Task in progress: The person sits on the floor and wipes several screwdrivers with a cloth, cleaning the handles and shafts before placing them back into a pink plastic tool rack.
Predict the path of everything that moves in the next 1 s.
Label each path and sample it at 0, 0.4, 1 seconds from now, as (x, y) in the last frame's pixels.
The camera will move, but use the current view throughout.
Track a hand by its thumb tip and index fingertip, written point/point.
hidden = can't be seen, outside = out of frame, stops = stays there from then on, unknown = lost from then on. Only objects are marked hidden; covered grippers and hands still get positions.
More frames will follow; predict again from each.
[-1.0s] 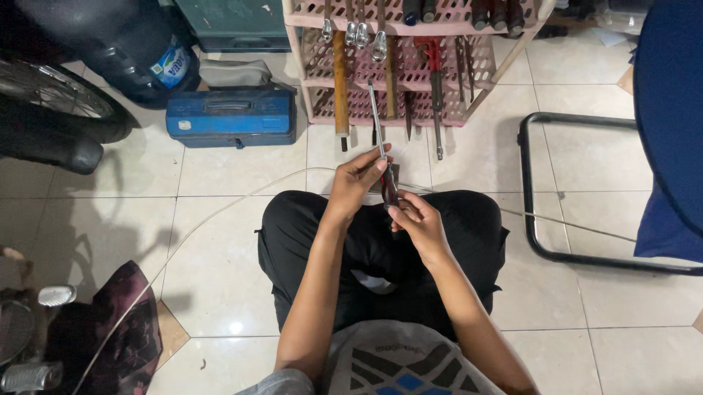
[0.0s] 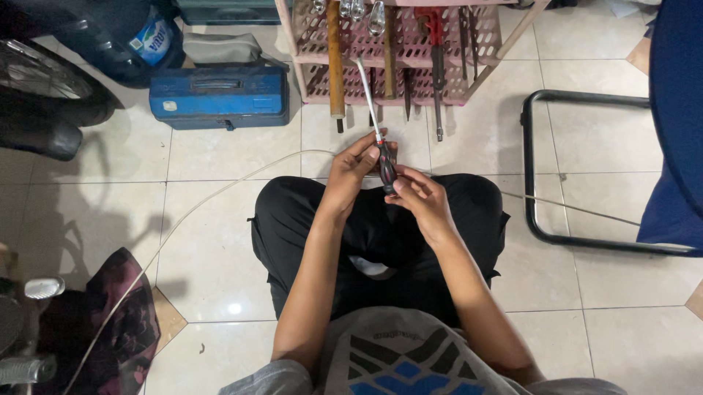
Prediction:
left hand: (378, 149)/(384, 130) (332, 151)/(348, 150) (365, 170)/(376, 171)
right hand: (398, 184)/(394, 167) (429, 126)/(426, 121) (391, 119)/(386, 122)

